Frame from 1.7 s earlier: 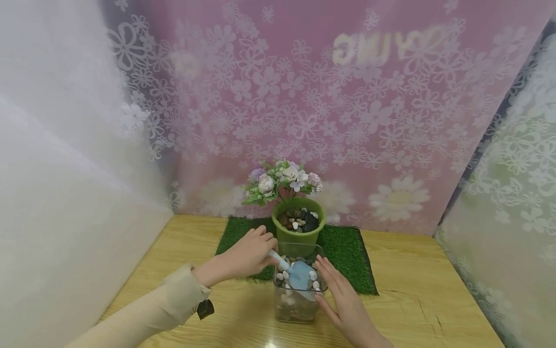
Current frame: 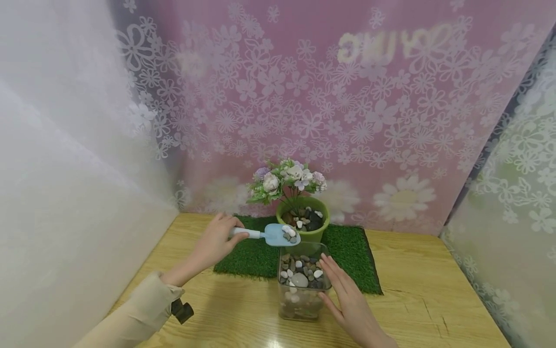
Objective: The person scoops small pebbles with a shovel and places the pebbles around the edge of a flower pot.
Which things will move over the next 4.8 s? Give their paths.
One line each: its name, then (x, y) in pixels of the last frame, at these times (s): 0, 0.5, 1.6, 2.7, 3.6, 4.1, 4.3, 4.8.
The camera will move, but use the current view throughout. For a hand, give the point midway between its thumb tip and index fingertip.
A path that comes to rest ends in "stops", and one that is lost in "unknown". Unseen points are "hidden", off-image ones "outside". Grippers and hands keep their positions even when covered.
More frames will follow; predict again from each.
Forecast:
small light blue shovel: (270, 235) (271, 214) (273, 206) (295, 260) (299, 271) stops
left hand: (253, 233) (259, 211) (262, 202) (283, 240) (290, 252) stops

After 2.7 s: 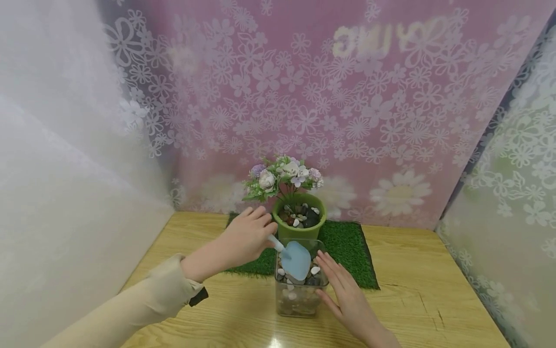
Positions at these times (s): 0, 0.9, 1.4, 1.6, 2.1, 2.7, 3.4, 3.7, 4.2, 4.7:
small light blue shovel: (292, 258) (296, 269) (296, 268) (296, 269) (295, 269) (298, 269) (296, 268) (297, 266) (295, 265) (283, 252)
left hand: (280, 239) (287, 250) (286, 251) (284, 250) (284, 250) (284, 252) (283, 253) (282, 251) (280, 253) (264, 245)

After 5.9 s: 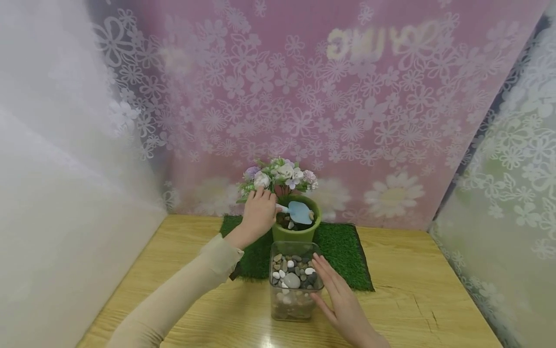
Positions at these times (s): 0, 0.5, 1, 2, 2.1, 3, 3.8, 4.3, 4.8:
small light blue shovel: (295, 212) (297, 205) (280, 204) (277, 262) (277, 266) hidden (281, 248) (278, 253) (275, 258)
left hand: (283, 204) (282, 198) (259, 199) (288, 235) (290, 236) (301, 239) (281, 225) (298, 241) (285, 237)

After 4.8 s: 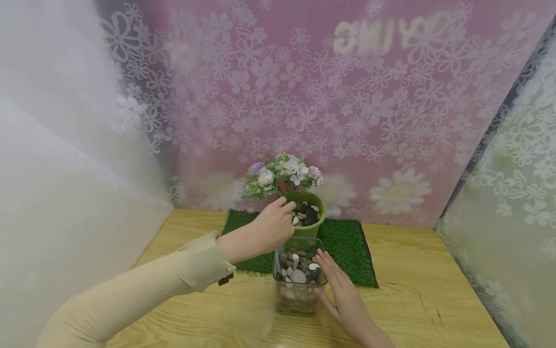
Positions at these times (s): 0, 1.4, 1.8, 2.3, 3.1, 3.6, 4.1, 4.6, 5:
small light blue shovel: (279, 253) (292, 253) (297, 252) (295, 262) (295, 265) (293, 263) (279, 248) (273, 218) (283, 210)
left hand: (289, 233) (279, 239) (288, 233) (284, 244) (280, 251) (276, 252) (261, 241) (257, 218) (270, 209)

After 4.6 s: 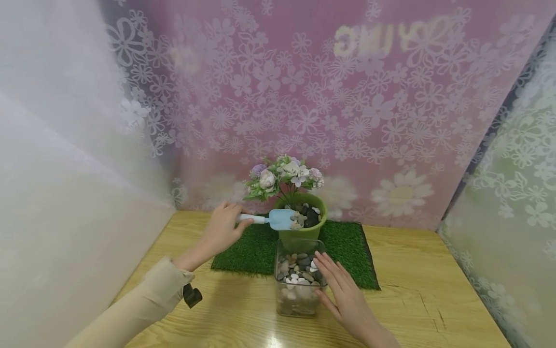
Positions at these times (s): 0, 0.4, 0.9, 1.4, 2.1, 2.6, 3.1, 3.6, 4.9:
small light blue shovel: (275, 219) (285, 212) (292, 209) (295, 211) (284, 210) (288, 245) (295, 255) (295, 259) (297, 260)
left hand: (258, 219) (271, 210) (285, 209) (289, 205) (267, 204) (276, 226) (288, 238) (285, 242) (285, 245)

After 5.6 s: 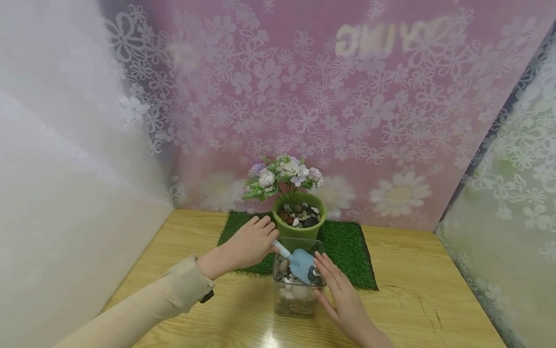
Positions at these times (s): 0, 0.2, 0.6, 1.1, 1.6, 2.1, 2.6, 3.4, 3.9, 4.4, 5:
small light blue shovel: (297, 262) (297, 262) (295, 261) (279, 250) (267, 231) (276, 212) (289, 210) (268, 211) (280, 233) (291, 256) (292, 253)
left hand: (282, 246) (281, 247) (277, 247) (260, 241) (247, 226) (260, 209) (277, 199) (246, 207) (258, 222) (284, 235) (283, 234)

